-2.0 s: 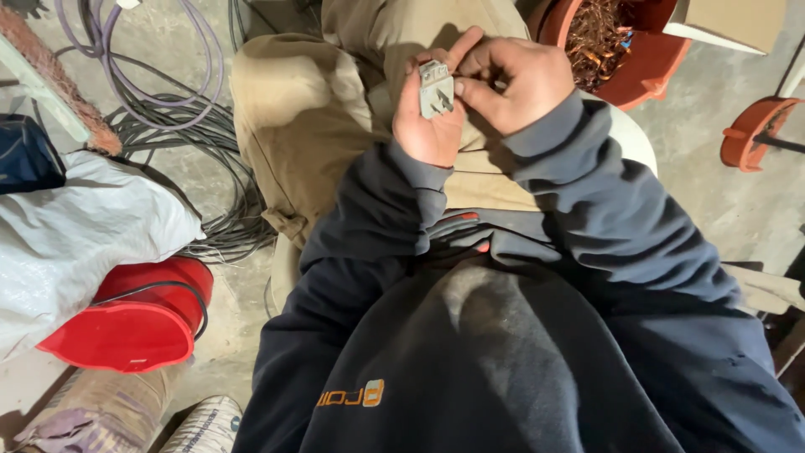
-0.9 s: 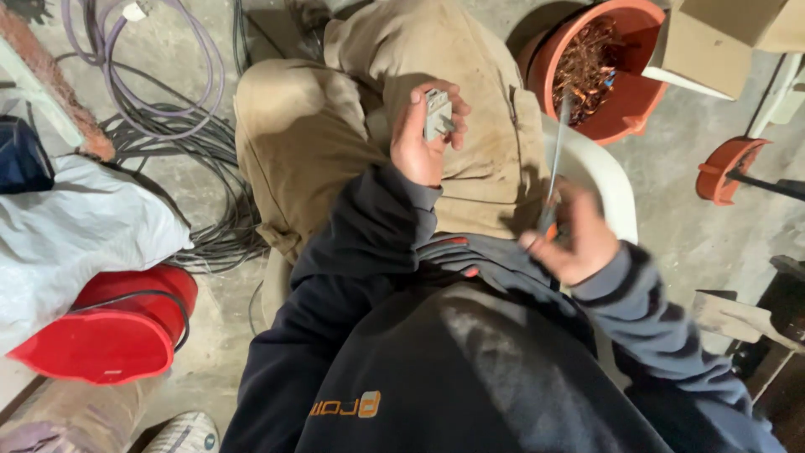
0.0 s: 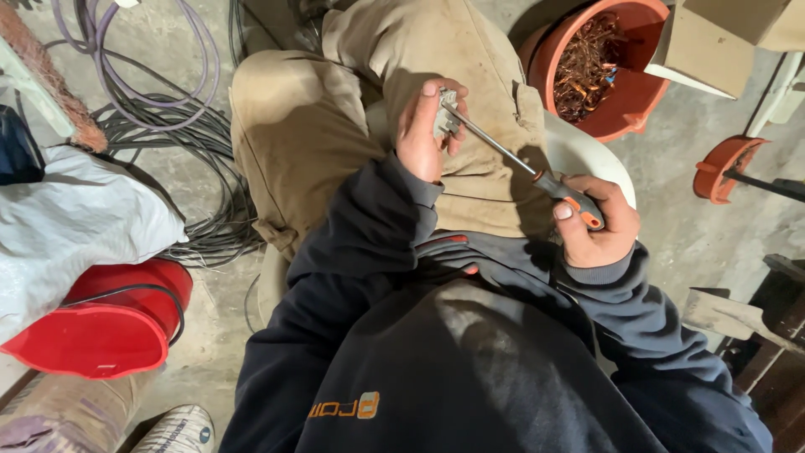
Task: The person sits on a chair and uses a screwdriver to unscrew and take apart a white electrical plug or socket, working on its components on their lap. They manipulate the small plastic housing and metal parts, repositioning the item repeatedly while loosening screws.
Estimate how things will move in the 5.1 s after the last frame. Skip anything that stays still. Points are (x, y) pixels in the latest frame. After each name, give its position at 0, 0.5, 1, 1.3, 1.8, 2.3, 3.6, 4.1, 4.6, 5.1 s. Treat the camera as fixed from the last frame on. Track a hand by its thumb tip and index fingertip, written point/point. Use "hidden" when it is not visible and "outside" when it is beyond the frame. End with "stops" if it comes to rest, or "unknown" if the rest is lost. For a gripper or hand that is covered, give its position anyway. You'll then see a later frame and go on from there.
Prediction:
white electrical plug: (445, 113) (449, 118) (448, 114) (448, 112) (432, 107) (429, 106) stops
gray and orange screwdriver: (531, 172) (533, 173) (531, 161) (533, 163) (528, 155) (524, 150) (537, 137) (537, 128) (538, 131) (532, 123)
left hand: (425, 83)/(460, 92) (434, 85)/(465, 99) (435, 83)/(462, 96) (429, 83)/(458, 93) (412, 79)/(444, 85) (404, 79)/(437, 82) stops
right hand: (563, 202)/(573, 185) (559, 202)/(572, 186) (558, 195)/(566, 179) (584, 199)/(592, 176) (582, 196)/(613, 154) (572, 187)/(599, 151) (613, 170)/(616, 131) (609, 151)/(619, 124) (601, 168)/(627, 127) (611, 153)/(620, 118)

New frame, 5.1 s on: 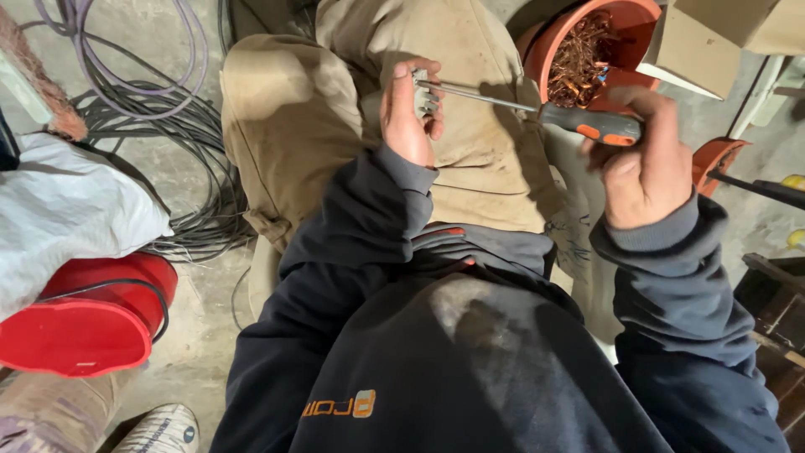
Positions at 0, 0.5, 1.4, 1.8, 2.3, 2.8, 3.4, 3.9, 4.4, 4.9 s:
gray and orange screwdriver: (535, 111) (540, 118) (546, 118) (549, 118) (543, 126) (543, 130) (544, 133) (546, 137) (547, 131) (533, 135)
right hand: (615, 141)/(622, 107) (608, 147)/(629, 120) (605, 155)/(631, 105) (618, 153)/(632, 121) (611, 163)/(627, 123) (604, 164)/(623, 128) (594, 172)/(637, 120) (604, 172)/(632, 125) (599, 170)/(626, 128) (596, 165)/(600, 135)

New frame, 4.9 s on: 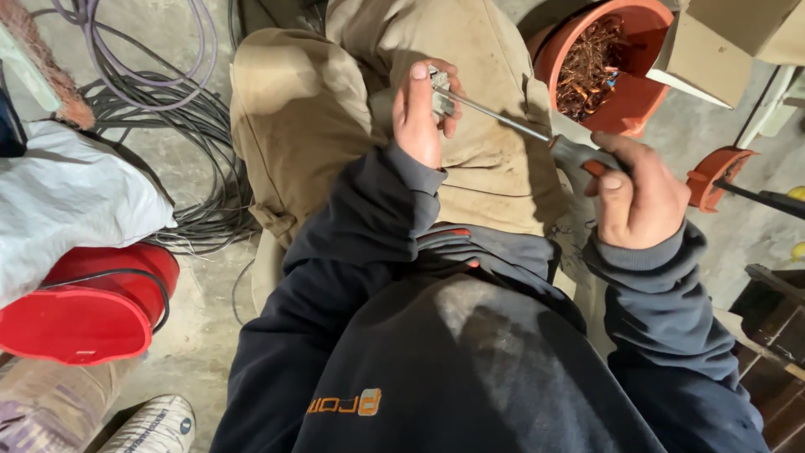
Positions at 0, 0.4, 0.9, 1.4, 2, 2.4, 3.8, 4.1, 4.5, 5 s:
white electrical plug: (440, 96) (438, 93) (437, 93) (444, 95) (450, 88) (453, 98) (438, 105) (442, 110) (494, 123) (475, 234)
gray and orange screwdriver: (541, 137) (537, 138) (533, 138) (563, 140) (490, 123) (493, 125) (477, 135) (493, 138) (563, 130) (527, 225)
left hand: (415, 67)/(450, 74) (412, 67)/(447, 73) (410, 67)/(447, 74) (418, 68)/(454, 75) (431, 79)/(462, 77) (433, 76)/(464, 74) (421, 84)/(451, 72) (422, 91)/(454, 71) (408, 90)/(436, 93) (448, 98)/(449, 46)
right hand: (603, 168)/(608, 138) (579, 179)/(614, 134) (591, 171)/(614, 136) (623, 173)/(662, 150) (452, 108)/(464, 93) (462, 109)/(476, 97) (441, 132)/(465, 79) (461, 129)/(472, 108) (509, 139)/(509, 123) (493, 233)/(484, 217)

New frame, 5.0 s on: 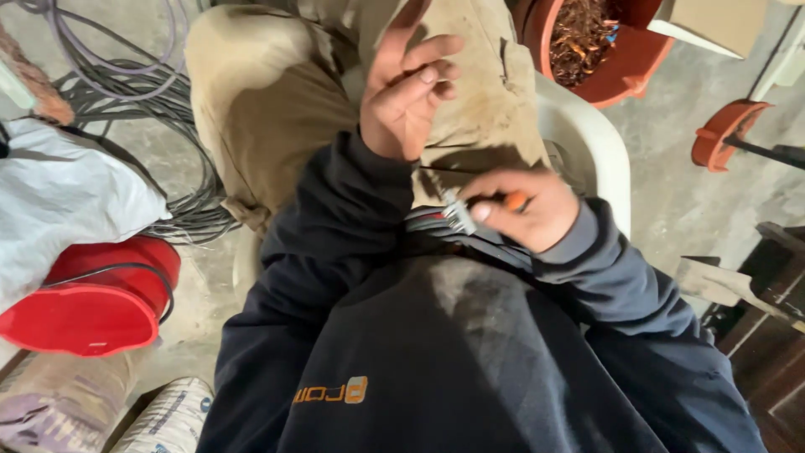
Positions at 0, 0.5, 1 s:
white electrical plug: (458, 213) (537, 167) (516, 146)
gray and orange screwdriver: (512, 201) (565, 164) (566, 160)
left hand: (421, 66)/(422, 6) (497, 215)/(524, 123) (512, 182)/(522, 94)
right hand: (477, 211)/(467, 195) (547, 160)/(525, 146) (565, 129)/(539, 118)

